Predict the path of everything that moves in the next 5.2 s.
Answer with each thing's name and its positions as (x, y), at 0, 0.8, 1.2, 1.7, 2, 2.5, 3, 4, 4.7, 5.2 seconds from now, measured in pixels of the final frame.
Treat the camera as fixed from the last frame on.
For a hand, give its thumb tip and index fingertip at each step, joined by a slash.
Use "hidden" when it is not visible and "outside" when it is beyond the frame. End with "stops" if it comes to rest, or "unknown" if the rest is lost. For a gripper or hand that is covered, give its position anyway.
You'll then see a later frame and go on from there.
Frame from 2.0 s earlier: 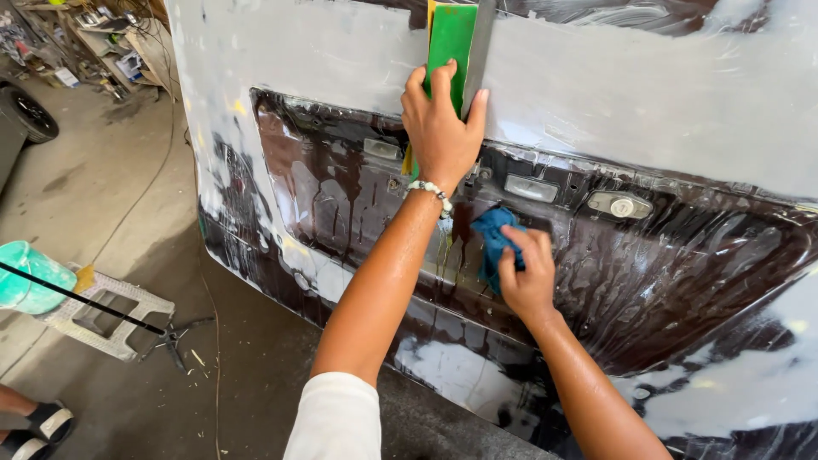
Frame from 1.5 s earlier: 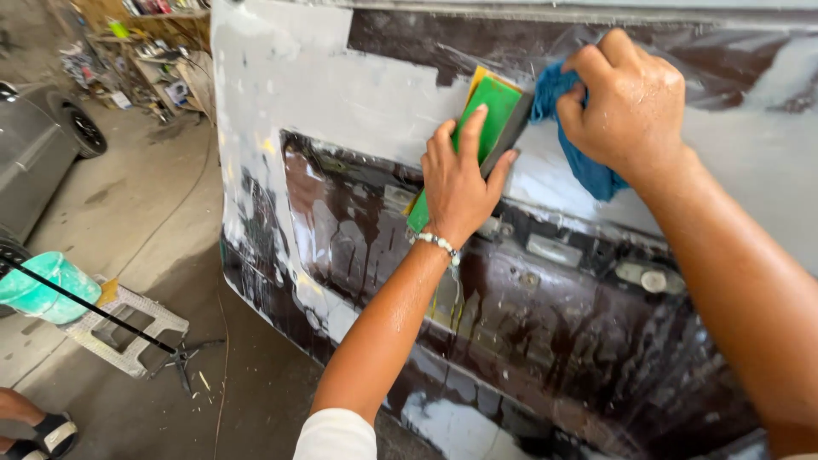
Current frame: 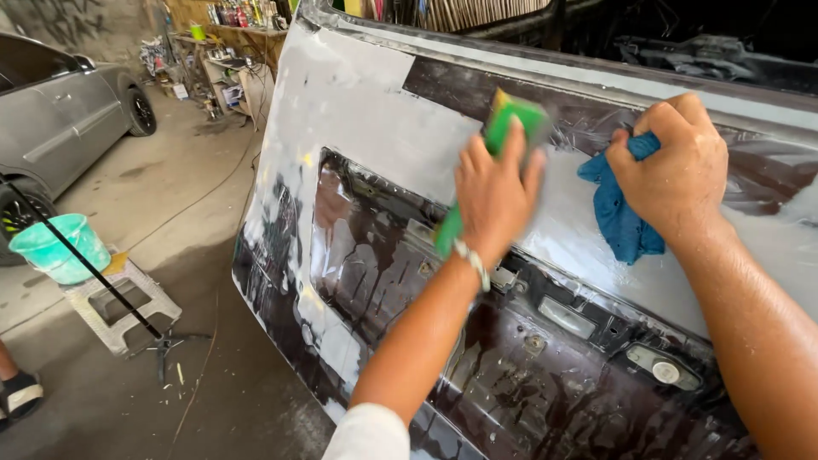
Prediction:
green sanding block with sandpaper: (496, 166) (534, 206) (518, 190) (469, 181) (472, 198) (450, 171) (426, 128) (423, 131) (438, 133) (439, 135)
blue cloth: (622, 202) (628, 200) (626, 195) (622, 197) (630, 198) (618, 196) (613, 197) (608, 196) stops
left hand: (543, 169)/(518, 134) (572, 185)/(551, 144) (560, 186)/(540, 144) (507, 167)/(483, 131) (504, 182)/(479, 149) (484, 154)/(462, 121) (470, 124)/(450, 95) (459, 140)/(422, 97) (466, 145)/(430, 90) (464, 150)/(441, 94)
right hand: (625, 142)/(647, 152) (629, 126)/(649, 144) (636, 123)/(653, 144) (633, 128)/(652, 145) (627, 126)/(650, 143) (617, 127)/(643, 148) (610, 131)/(635, 149) (614, 138)/(634, 155) (603, 129)/(626, 147) (604, 133)/(625, 150)

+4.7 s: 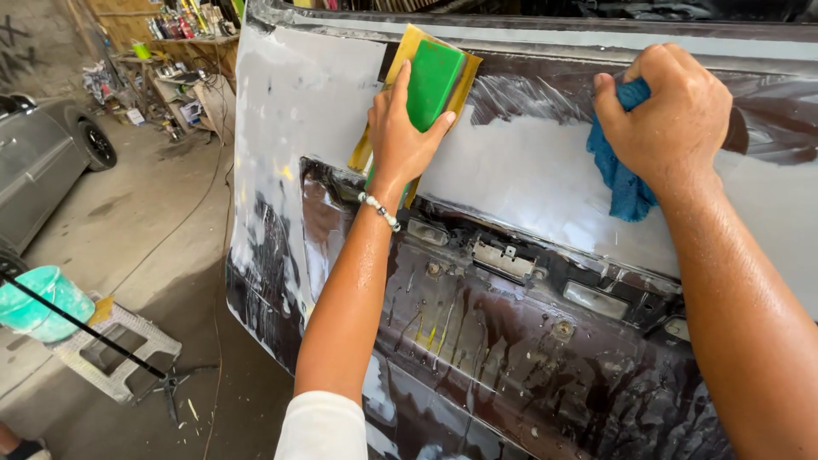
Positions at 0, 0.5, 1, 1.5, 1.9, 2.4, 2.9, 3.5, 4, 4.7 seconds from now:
green sanding block with sandpaper: (419, 111) (421, 113) (426, 115) (428, 118) (425, 115) (429, 114) (431, 115) (431, 111) (422, 111) (464, 153)
blue cloth: (621, 156) (620, 156) (625, 158) (630, 159) (631, 158) (630, 156) (629, 157) (634, 154) stops
left hand: (452, 121)/(403, 63) (451, 127)/(417, 67) (476, 145)/(430, 71) (464, 134)/(432, 66) (459, 142)/(439, 67) (460, 136)/(414, 67) (455, 128)/(426, 85) (448, 124)/(419, 75) (448, 125)/(418, 81) (474, 160)/(450, 116)
right hand: (609, 81)/(639, 98) (611, 86)/(638, 101) (615, 84)/(643, 103) (621, 82)/(650, 103) (620, 83)/(651, 103) (621, 81)/(651, 103) (625, 88)/(649, 104) (632, 87)/(657, 104) (634, 89)/(659, 102) (642, 91)/(668, 103)

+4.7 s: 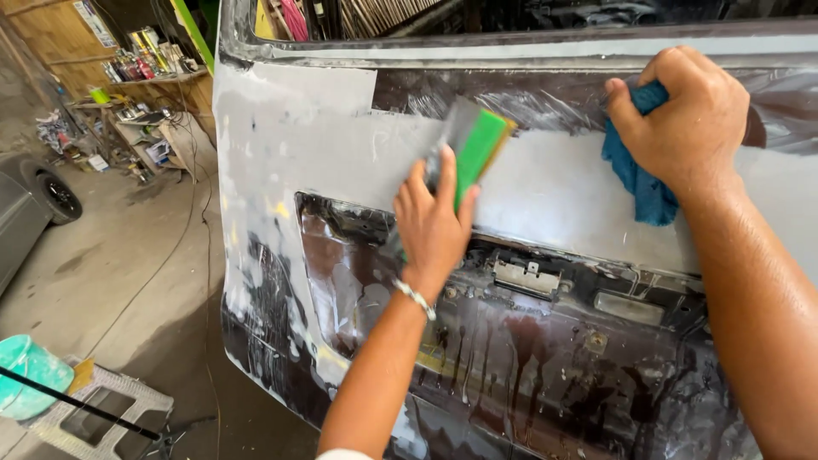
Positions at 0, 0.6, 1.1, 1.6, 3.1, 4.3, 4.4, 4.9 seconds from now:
green sanding block with sandpaper: (460, 172) (430, 121) (442, 169) (389, 151) (356, 148) (319, 134) (346, 150) (331, 152)
blue cloth: (640, 160) (643, 153) (650, 153) (647, 156) (455, 138) (459, 134) stops
left hand: (471, 178)/(442, 137) (456, 139)/(419, 103) (450, 173)/(416, 135) (403, 153)/(365, 122) (372, 154)/(331, 124) (342, 135)/(304, 112) (349, 150)/(311, 124) (339, 150)/(303, 123)
right hand: (635, 95)/(664, 105) (635, 89)/(664, 103) (640, 86)/(672, 100) (644, 92)/(675, 106) (424, 76)/(449, 82) (438, 77)/(455, 79) (440, 77)/(459, 81) (432, 74)/(458, 84)

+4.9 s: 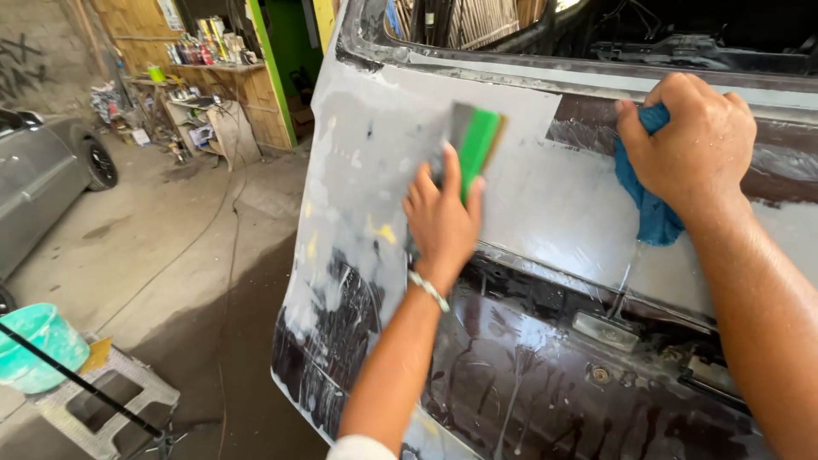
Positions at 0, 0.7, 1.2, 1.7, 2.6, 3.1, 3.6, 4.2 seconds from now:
green sanding block with sandpaper: (464, 172) (450, 152) (488, 188) (471, 163) (456, 153) (433, 125) (433, 132) (432, 135)
left hand: (474, 171)/(440, 135) (465, 156)/(428, 124) (493, 187)/(461, 149) (480, 163)/(446, 126) (471, 158)/(440, 120) (457, 131)/(422, 97) (447, 111)/(423, 74) (461, 120)/(431, 88)

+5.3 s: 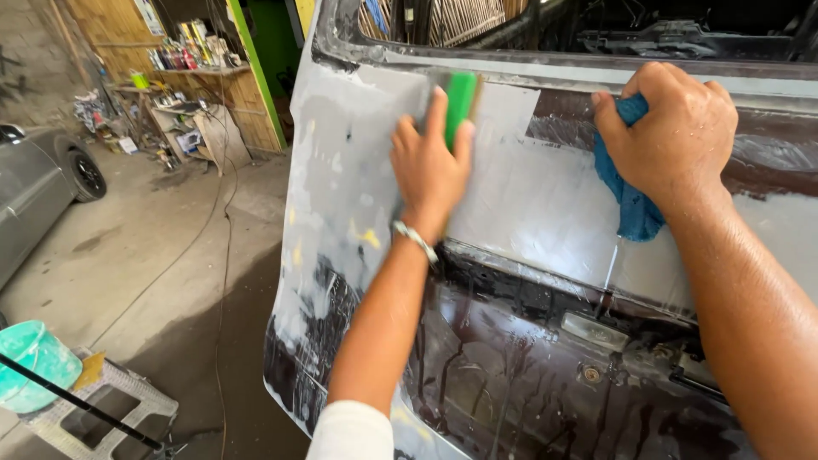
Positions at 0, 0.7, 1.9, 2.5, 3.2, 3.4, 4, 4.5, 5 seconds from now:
green sanding block with sandpaper: (444, 141) (406, 117) (444, 178) (411, 140) (421, 100) (437, 124) (457, 149) (435, 153) (417, 206)
blue cloth: (629, 176) (628, 169) (629, 180) (635, 179) (627, 171) (625, 176) (544, 149) (542, 177) (426, 123)
left hand: (464, 124)/(433, 85) (433, 107)/(401, 73) (459, 163)/(428, 123) (436, 131)/(396, 92) (451, 101)/(419, 59) (456, 107)/(428, 63) (482, 137)/(449, 94) (461, 137)/(426, 100) (442, 188)/(400, 160)
right hand: (608, 104)/(636, 116) (605, 96)/(637, 111) (617, 107)/(643, 118) (616, 105)/(642, 117) (606, 98)/(636, 112) (604, 103)/(632, 114) (516, 86)/(541, 95) (522, 181)/(533, 153) (416, 79)/(428, 78)

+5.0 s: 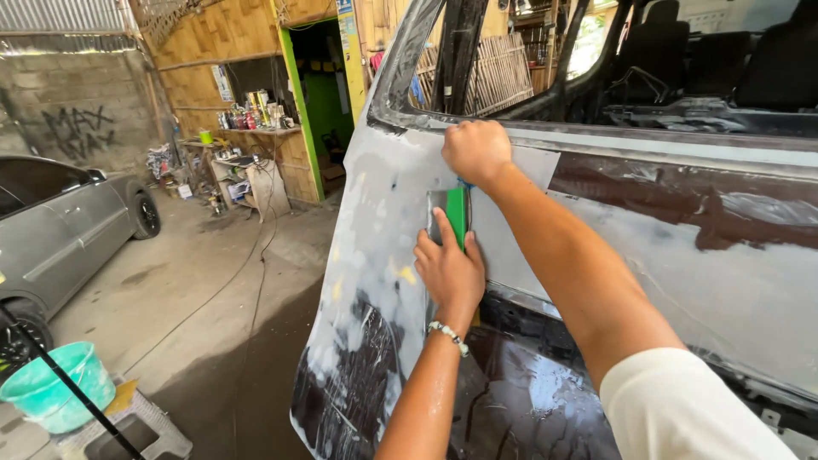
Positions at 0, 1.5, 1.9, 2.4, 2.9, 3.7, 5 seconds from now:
green sanding block with sandpaper: (452, 249) (504, 217) (514, 238) (498, 208) (501, 193) (508, 196) (517, 192)
blue cloth: (464, 180) (567, 192) (569, 195) (573, 195) (578, 185) (573, 187) (582, 183)
left hand: (476, 235)/(440, 208) (521, 210)/(495, 172) (532, 226)/(508, 186) (522, 205)/(497, 166) (525, 191)/(496, 154) (537, 199)/(511, 161) (544, 191)/(515, 155)
right hand: (458, 144)/(468, 144) (552, 159)/(581, 163) (555, 163)/(584, 163) (560, 161)/(589, 162) (574, 150)/(600, 153) (572, 152)/(596, 156) (589, 140)/(605, 148)

